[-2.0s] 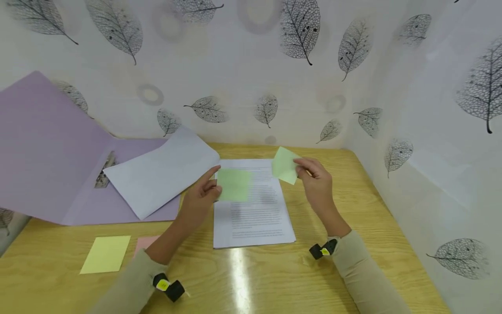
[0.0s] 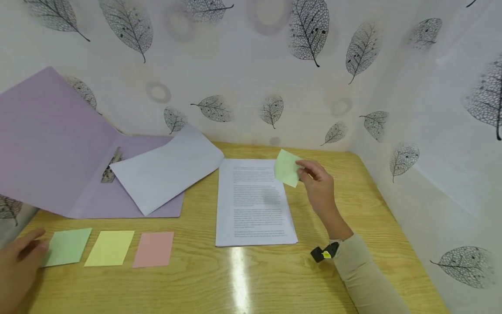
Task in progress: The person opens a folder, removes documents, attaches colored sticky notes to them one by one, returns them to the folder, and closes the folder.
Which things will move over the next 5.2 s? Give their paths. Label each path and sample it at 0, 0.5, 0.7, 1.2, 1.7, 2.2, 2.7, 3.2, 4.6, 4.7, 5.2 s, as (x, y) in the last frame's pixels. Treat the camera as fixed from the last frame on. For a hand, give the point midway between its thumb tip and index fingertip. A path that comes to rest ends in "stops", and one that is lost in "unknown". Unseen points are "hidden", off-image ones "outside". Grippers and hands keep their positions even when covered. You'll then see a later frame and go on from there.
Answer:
single green sticky note: (288, 168) (277, 172) (272, 177) (260, 189) (253, 195) (255, 203) (253, 214) (254, 219) stops
left hand: (43, 232) (174, 190) (216, 186) (244, 179) (244, 180) (247, 186) (246, 199) (244, 208) (245, 204) (244, 204) (229, 191)
right hand: (297, 167) (287, 171) (282, 175) (267, 190) (262, 191) (265, 190) (264, 203) (262, 208) (264, 205) (267, 204) (280, 195)

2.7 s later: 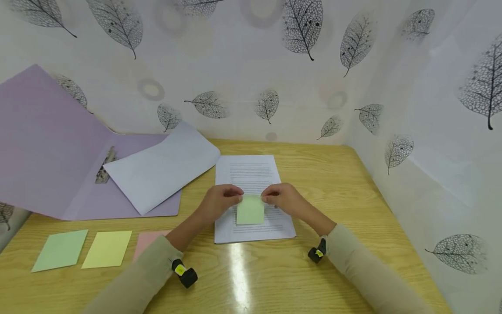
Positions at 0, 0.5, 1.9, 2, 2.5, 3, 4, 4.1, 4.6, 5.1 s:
left hand: (243, 196) (241, 204) (242, 201) (241, 200) (225, 189) (143, 160) (114, 165) (113, 165) (114, 155) (115, 156)
right hand: (261, 199) (260, 204) (262, 201) (264, 200) (277, 191) stops

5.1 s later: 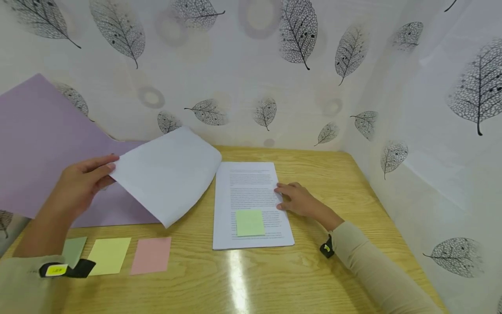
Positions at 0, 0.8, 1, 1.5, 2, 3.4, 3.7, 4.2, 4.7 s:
white page with pink and yellow notes: (169, 174) (211, 176) (228, 183) (247, 203) (250, 199) (253, 202) (253, 202) stops
left hand: (116, 162) (186, 184) (208, 194) (239, 215) (249, 225) (220, 197) (215, 191) (221, 191) (222, 189)
right hand: (276, 198) (276, 197) (275, 198) (276, 197) (281, 184) (279, 194) stops

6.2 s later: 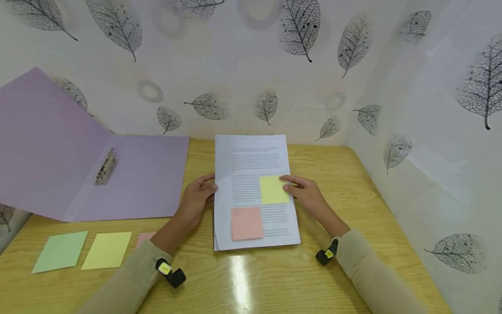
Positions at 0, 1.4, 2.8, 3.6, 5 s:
stack of printed documents: (254, 191) (257, 186) (266, 185) (266, 187) (264, 197)
white page with pink and yellow notes: (254, 191) (257, 186) (266, 185) (266, 187) (264, 197)
purple folder with metal clip: (87, 166) (87, 166) (103, 169) (176, 173) (211, 184)
left hand: (216, 181) (42, 195) (67, 194) (152, 198) (193, 215)
right hand: (281, 182) (287, 181) (294, 181) (294, 183) (291, 187)

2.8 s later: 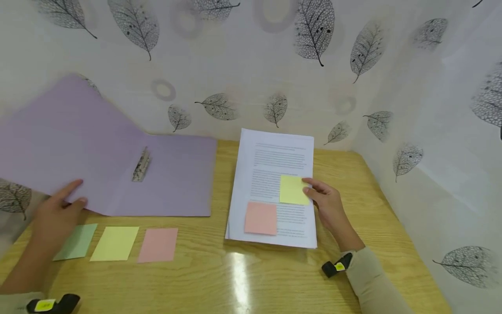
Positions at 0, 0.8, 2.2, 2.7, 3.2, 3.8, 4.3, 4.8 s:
stack of printed documents: (274, 187) (273, 189) (271, 198) stops
white page with pink and yellow notes: (274, 187) (273, 189) (271, 198) stops
purple folder with metal clip: (116, 164) (186, 171) (220, 183) stops
left hand: (81, 187) (162, 194) (201, 213) (201, 213) (201, 214) (177, 211) (176, 209) (186, 208)
right hand: (302, 184) (301, 185) (297, 190) (296, 191) stops

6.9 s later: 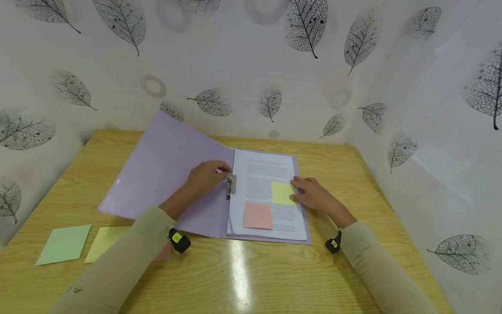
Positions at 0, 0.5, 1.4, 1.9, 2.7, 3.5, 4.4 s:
left hand: (229, 174) (230, 179) (229, 186) (228, 186) (180, 164) (122, 166) (214, 167)

